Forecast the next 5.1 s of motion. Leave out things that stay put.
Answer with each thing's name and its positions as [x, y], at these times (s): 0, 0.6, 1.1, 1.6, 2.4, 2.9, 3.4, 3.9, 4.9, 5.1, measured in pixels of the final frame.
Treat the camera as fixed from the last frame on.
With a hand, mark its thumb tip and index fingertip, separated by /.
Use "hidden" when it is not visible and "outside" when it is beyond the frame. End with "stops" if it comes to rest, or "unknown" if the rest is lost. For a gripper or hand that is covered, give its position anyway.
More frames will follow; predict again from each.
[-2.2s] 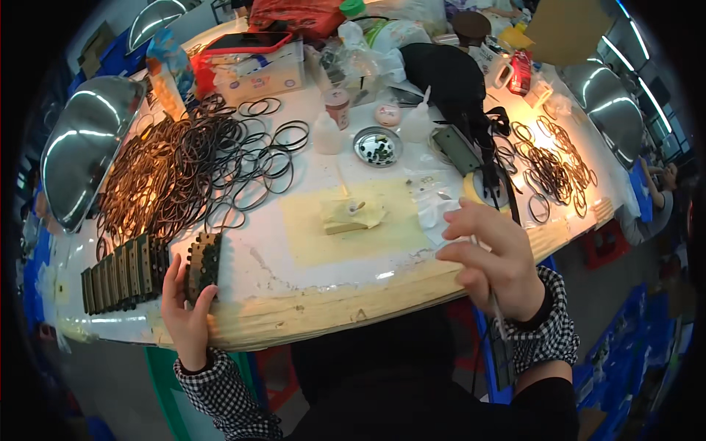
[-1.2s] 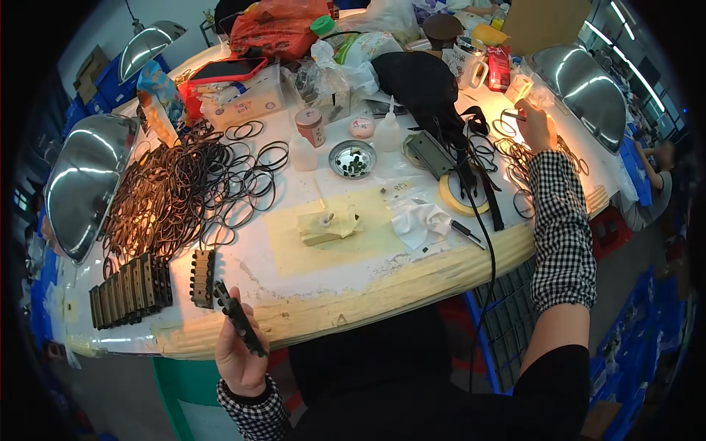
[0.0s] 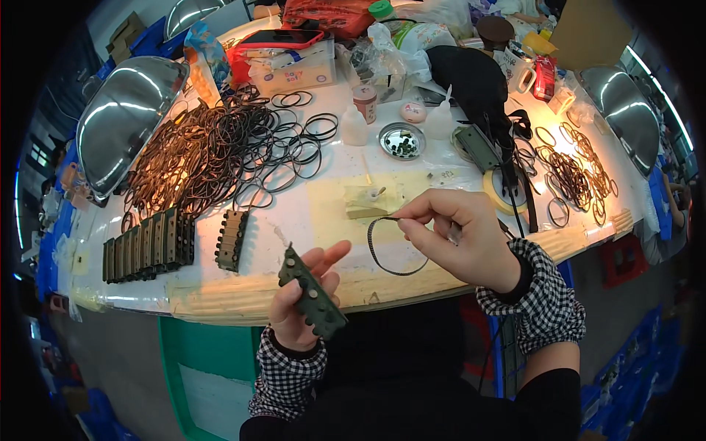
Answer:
dark green toy tank chassis: [311, 293] [335, 303] [348, 306] [327, 308] [327, 287] [340, 285] [345, 289] [343, 284] [353, 290] [348, 285]
black rubber track loop: [398, 245] [383, 272] [413, 268] [372, 272] [378, 277] [357, 291] [356, 287] stops
metal tweezers: [452, 235] [443, 228] [449, 240] [426, 277] [463, 251] [417, 253] [408, 271] [388, 301] [412, 254] [392, 299]
left hand: [293, 286]/[313, 243] [319, 292]/[362, 267] [337, 301]/[370, 276] [315, 300]/[352, 270] [317, 275]/[336, 251] [345, 287]/[345, 263] [344, 282]/[349, 266] [345, 279]/[345, 263] [351, 276]/[354, 261] [348, 276]/[350, 259]
right hand: [407, 230]/[408, 221] [394, 238]/[377, 236] [395, 255]/[381, 244] [389, 256]/[379, 244] [396, 259]/[392, 251] [362, 269]/[362, 263] [365, 273]/[368, 265] [367, 265]/[371, 264] [370, 273]/[375, 272] [366, 263]/[375, 262]

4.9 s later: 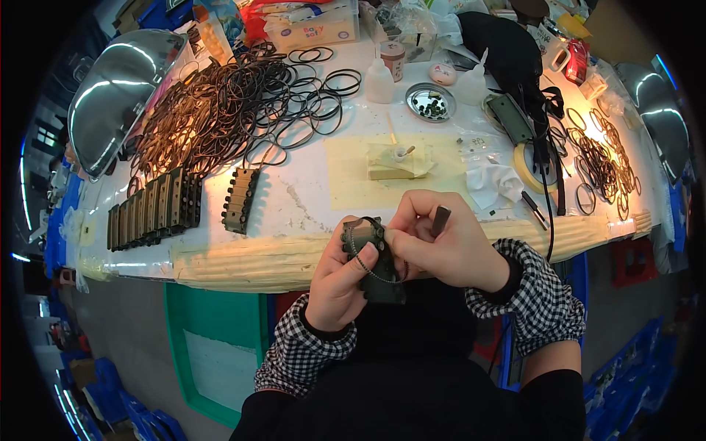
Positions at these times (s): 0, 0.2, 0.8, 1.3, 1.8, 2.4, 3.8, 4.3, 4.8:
dark green toy tank chassis: [372, 259] [365, 254] [368, 253] [363, 251] [365, 255] [362, 259] [348, 255] stops
black rubber track loop: [375, 251] [374, 254] [376, 252] [371, 248] [363, 249] [359, 255] [349, 263] [366, 265] [365, 262]
metal tweezers: [439, 224] [415, 272] [432, 244] [436, 251] [445, 255] [439, 280] [406, 311] [398, 298] [387, 296]
left hand: [370, 245]/[374, 227] [367, 244]/[370, 225] [364, 239]/[365, 224] [355, 238]/[359, 218] [352, 240]/[369, 210] [354, 244]/[353, 192] [338, 259]/[345, 228] [359, 260]/[351, 239] [359, 257]/[353, 231]
right hand: [391, 242]/[398, 241] [389, 231]/[398, 230] [391, 239]/[399, 235] [391, 239]/[377, 222] [391, 239]/[378, 221] [389, 256]/[373, 230] [384, 260]/[372, 238] [385, 251]/[385, 241] [389, 249]/[390, 243]

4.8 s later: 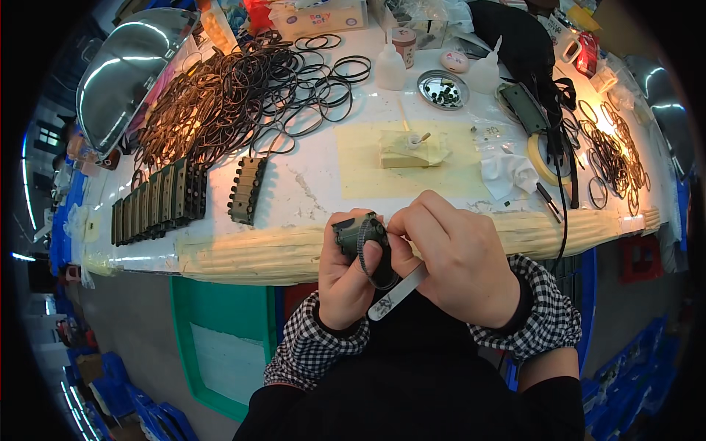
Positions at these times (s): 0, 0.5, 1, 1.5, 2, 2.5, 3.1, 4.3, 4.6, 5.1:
dark green toy tank chassis: [364, 243] [365, 241] [364, 243] [371, 249] [376, 258] [374, 254] [362, 240] [382, 249] [370, 247] [371, 244]
black rubber track loop: [378, 252] [368, 247] [366, 247] [376, 253] [363, 254] [367, 254] [394, 241] [399, 248] stops
metal tweezers: [402, 289] [414, 289] [427, 293] [431, 300] [458, 281] [453, 282] [469, 254] [458, 237] [456, 250] [461, 246]
left hand: [372, 248]/[366, 219] [357, 238]/[367, 210] [355, 239]/[362, 197] [368, 244]/[380, 205] [355, 247]/[381, 210] [361, 246]/[376, 209] [382, 240]/[375, 215] [390, 241]/[389, 217] [391, 243]/[387, 224] [394, 245]/[389, 224]
right hand: [404, 238]/[406, 232] [400, 238]/[396, 223] [395, 244]/[384, 220] [403, 249]/[389, 229] [402, 248]/[384, 227] [401, 249]/[384, 225] [402, 237]/[409, 233] [402, 242]/[411, 247] stops

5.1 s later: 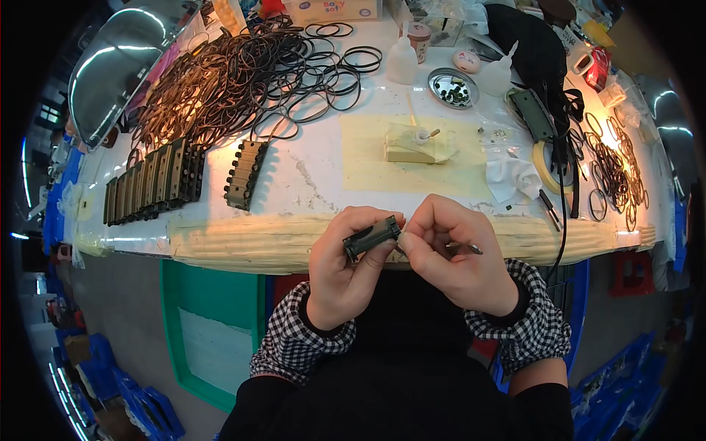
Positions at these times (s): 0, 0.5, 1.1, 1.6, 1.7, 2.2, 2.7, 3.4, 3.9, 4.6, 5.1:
dark green toy tank chassis: [371, 238] [377, 241] [379, 241] [384, 245] [386, 245] [383, 245] [379, 242] [380, 242] [376, 239] [335, 223] [343, 230]
black rubber track loop: [400, 245] [404, 245] [399, 242] [402, 240] [404, 240] [404, 242] [406, 249] [403, 245] [401, 244] [364, 225] [361, 251]
metal tweezers: [462, 247] [468, 236] [466, 238] [465, 238] [467, 236] [471, 233] [465, 235] [466, 236] [461, 232] [419, 249] [413, 295]
left hand: [394, 241]/[391, 219] [393, 236]/[393, 212] [391, 236]/[396, 207] [391, 239]/[402, 207] [392, 239]/[403, 208] [396, 242]/[401, 209] [398, 243]/[399, 214] [398, 240]/[399, 210] [396, 239]/[398, 209] [353, 224]/[358, 207] [318, 214]/[341, 209]
right hand: [404, 242]/[416, 246] [407, 233]/[411, 242] [407, 235]/[415, 247] [410, 239]/[419, 251] [409, 238]/[418, 250] [411, 239]/[418, 248] [407, 240]/[417, 249] [407, 236]/[414, 247] [403, 235]/[418, 247] [369, 243]/[386, 243] [381, 238]/[385, 223]

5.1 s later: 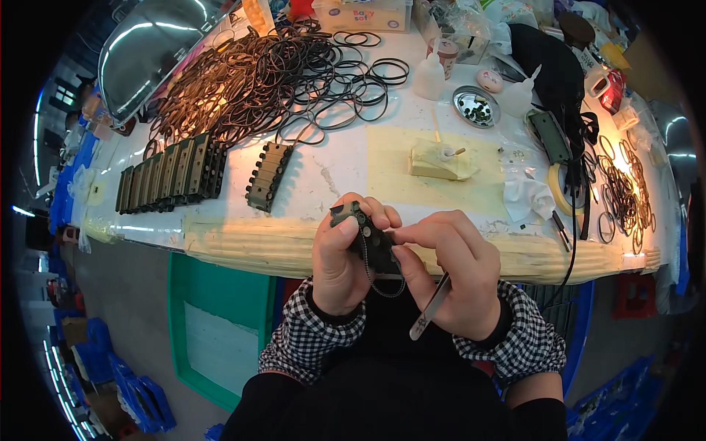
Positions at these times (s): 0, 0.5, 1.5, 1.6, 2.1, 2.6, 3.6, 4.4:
dark green toy tank chassis: [367, 238] [376, 245] [381, 247] [381, 247] [381, 254] [379, 255] [370, 234] [377, 226]
black rubber track loop: [384, 260] [388, 262] [392, 265] [391, 266] [386, 268] [385, 268] [373, 238] [389, 224]
metal tweezers: [431, 305] [430, 307] [416, 321] [417, 322] [420, 331] [418, 331] [437, 329] [440, 296]
left hand: [345, 221]/[366, 218] [360, 226]/[381, 218] [366, 227]/[389, 223] [364, 226]/[388, 224] [354, 230]/[382, 231] [353, 236]/[382, 231] [336, 210]/[360, 202] [355, 191]/[379, 194]
right hand: [403, 249]/[410, 235] [406, 251]/[402, 231] [414, 273]/[402, 238] [414, 273]/[401, 238] [413, 278]/[399, 245] [412, 279]/[398, 245] [413, 281]/[405, 266] [418, 264]/[420, 258]

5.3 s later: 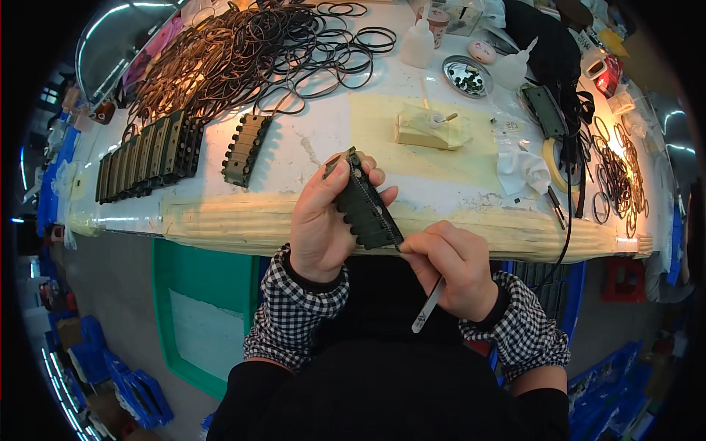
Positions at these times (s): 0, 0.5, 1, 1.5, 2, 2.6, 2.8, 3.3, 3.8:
dark green toy tank chassis: [363, 202] [361, 202] [354, 203] [357, 205] [358, 206] [359, 208] [360, 208] [358, 215] [352, 211]
black rubber track loop: [375, 202] [369, 200] [367, 196] [371, 198] [371, 198] [370, 200] [371, 202] [367, 214] [375, 217]
metal tweezers: [429, 303] [450, 291] [436, 284] [458, 259] [465, 257] [432, 298] [433, 306] [434, 314] [446, 304]
left hand: [333, 165]/[360, 157] [329, 163]/[353, 155] [324, 171]/[348, 161] [328, 169]/[352, 162] [326, 163]/[346, 161] [325, 158]/[347, 163] [325, 160]/[348, 163] [319, 175]/[349, 169] [351, 204]/[350, 196]
right hand: [407, 254]/[410, 244] [401, 252]/[409, 238] [405, 245]/[409, 238] [404, 244]/[410, 231] [406, 237]/[416, 224] [404, 245]/[409, 221] [403, 251]/[407, 227] [405, 263]/[407, 244] [410, 254]/[415, 240]

